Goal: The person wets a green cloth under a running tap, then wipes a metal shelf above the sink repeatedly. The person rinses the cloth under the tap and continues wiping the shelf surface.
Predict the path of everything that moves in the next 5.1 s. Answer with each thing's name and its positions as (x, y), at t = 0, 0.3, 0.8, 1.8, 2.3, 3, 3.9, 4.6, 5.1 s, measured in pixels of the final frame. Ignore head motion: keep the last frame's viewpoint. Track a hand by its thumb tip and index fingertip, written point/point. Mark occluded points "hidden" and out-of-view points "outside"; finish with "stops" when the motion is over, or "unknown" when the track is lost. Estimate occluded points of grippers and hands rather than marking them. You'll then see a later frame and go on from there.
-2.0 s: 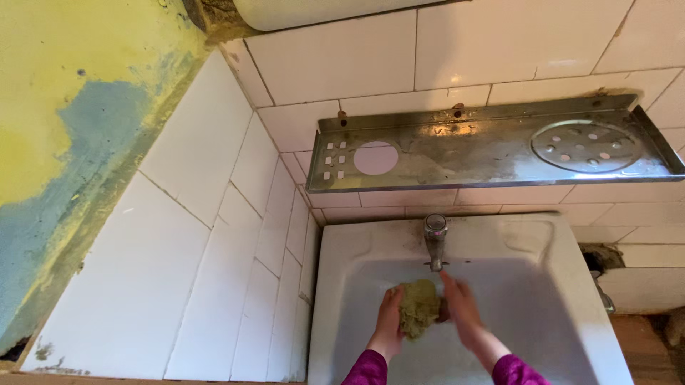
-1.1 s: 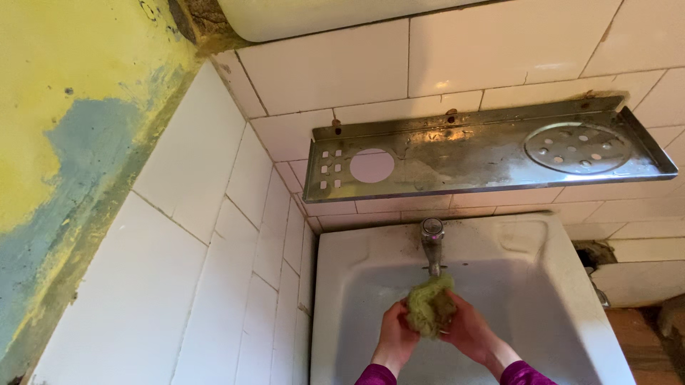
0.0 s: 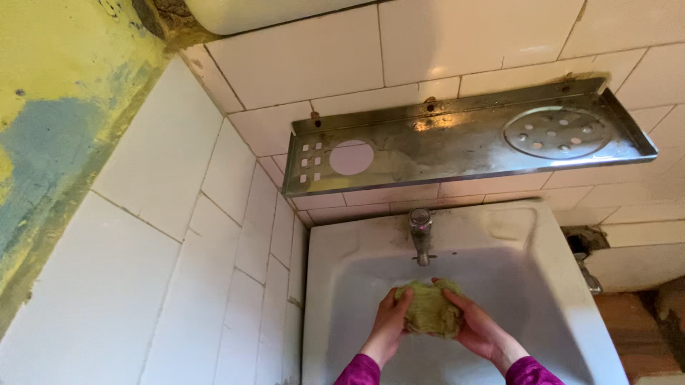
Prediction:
green cloth: (430, 309) (453, 308) (493, 309) (515, 153) (473, 147) (459, 149) (548, 149) (531, 150) (412, 175)
left hand: (409, 291)/(413, 290) (428, 294)/(430, 291) (470, 299)/(468, 293) (474, 187)/(446, 162) (469, 186)/(443, 165) (475, 185)/(437, 163) (473, 190)/(430, 166) (463, 192)/(425, 166) (381, 204)/(361, 181)
right hand: (450, 292)/(433, 285) (470, 284)/(450, 280) (511, 291)/(489, 283) (515, 178)/(469, 162) (477, 162)/(458, 132) (471, 164)/(455, 145) (573, 146)/(534, 131) (564, 166)/(524, 149) (434, 187)/(407, 173)

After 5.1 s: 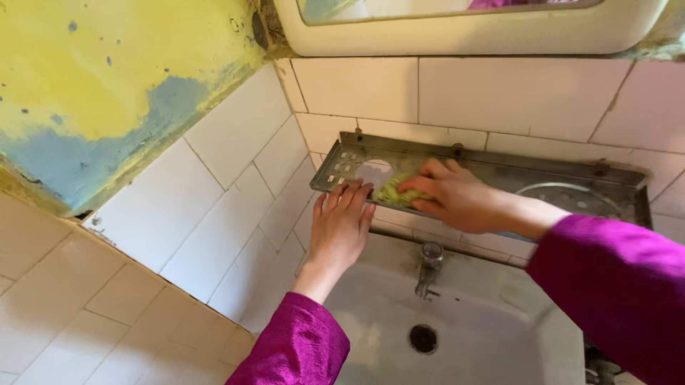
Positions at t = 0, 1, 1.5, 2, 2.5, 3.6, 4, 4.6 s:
green cloth: (404, 190) (555, 210) (376, 172) (557, 228) (458, 206) (403, 191) (551, 199) (465, 197)
left hand: (370, 206)/(364, 183) (336, 200)/(339, 184) stops
right hand: (417, 206)/(403, 188) (566, 225)/(557, 206) (376, 174)/(370, 162) (590, 231)/(573, 221) (489, 226)/(472, 220) (420, 202)/(408, 192) (564, 212)/(559, 198) (472, 205)/(470, 195)

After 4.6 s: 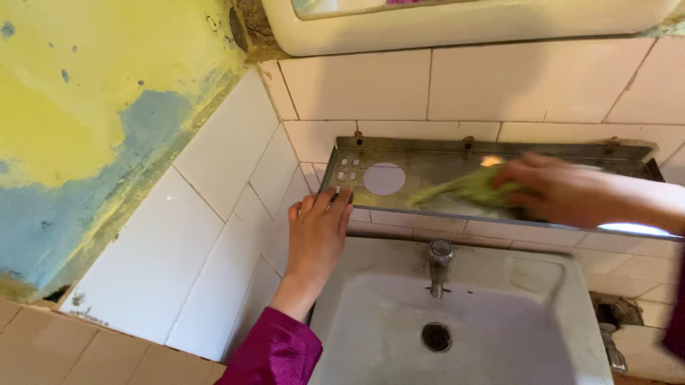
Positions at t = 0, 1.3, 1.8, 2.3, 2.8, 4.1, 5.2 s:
green cloth: (484, 191) (505, 193) (378, 195) (347, 159) (344, 159) hidden (614, 214)
left hand: (349, 210)/(348, 189) (348, 209)/(345, 192) (348, 209)/(335, 183) (328, 196)/(345, 191) (323, 192)/(343, 193) (317, 192)/(337, 200) (320, 192)/(335, 208)
right hand: (502, 200)/(493, 189) (538, 212)/(529, 182) (365, 207)/(355, 188) (347, 160)/(351, 140) (344, 157)/(349, 145) (359, 157)/(350, 150) (600, 234)/(586, 222)

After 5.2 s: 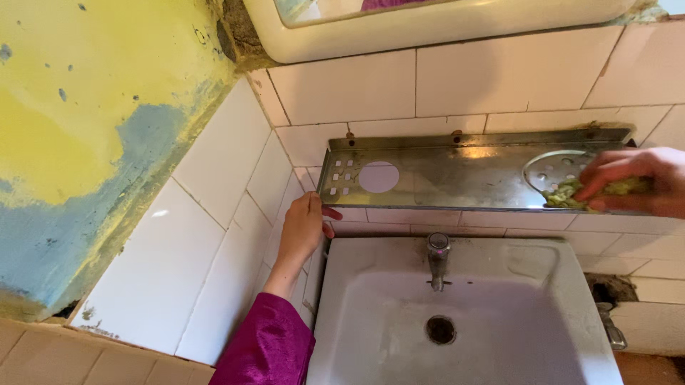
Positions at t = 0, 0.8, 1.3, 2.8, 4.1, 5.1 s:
green cloth: (594, 190) (609, 188) (582, 192) hidden (561, 191) (444, 193)
right hand: (583, 210)/(569, 201) (595, 206)/(581, 202) (583, 203)/(570, 198) (547, 157)/(549, 128) (561, 197)/(545, 183) (443, 202)/(434, 192)

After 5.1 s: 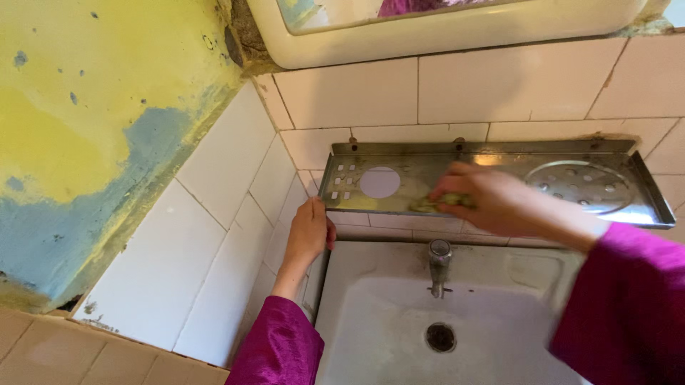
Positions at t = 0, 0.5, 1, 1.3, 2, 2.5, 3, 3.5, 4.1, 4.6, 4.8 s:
green cloth: (446, 201) (383, 192) (338, 201) (332, 167) (346, 197) (338, 199) (544, 200) (386, 197) (562, 189) (300, 176) (372, 174)
right hand: (444, 211)/(436, 200) (388, 200)/(386, 188) (349, 202)/(341, 192) (341, 163)/(334, 156) (351, 205)/(343, 201) (347, 205)/(341, 200) (543, 220)/(529, 210) (395, 207)/(384, 202) (558, 199)/(545, 186) (311, 182)/(301, 171) (366, 164)/(353, 155)

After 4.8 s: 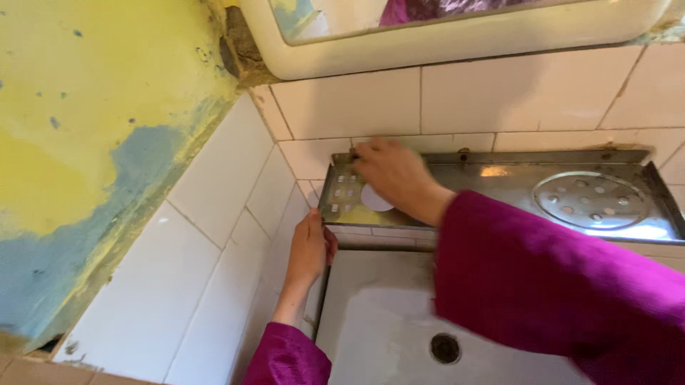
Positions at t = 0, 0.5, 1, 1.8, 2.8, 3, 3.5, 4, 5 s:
green cloth: (379, 188) (604, 185) (452, 207) (464, 214) (592, 183) (595, 198) (545, 192) (607, 217) (406, 210)
right hand: (373, 177)/(359, 167) (618, 197)/(610, 173) (453, 211)/(444, 202) (466, 221)/(462, 214) (586, 187)/(584, 176) (594, 201)/(597, 190) (536, 191)/(529, 180) (602, 226)/(590, 217) (406, 219)/(396, 216)

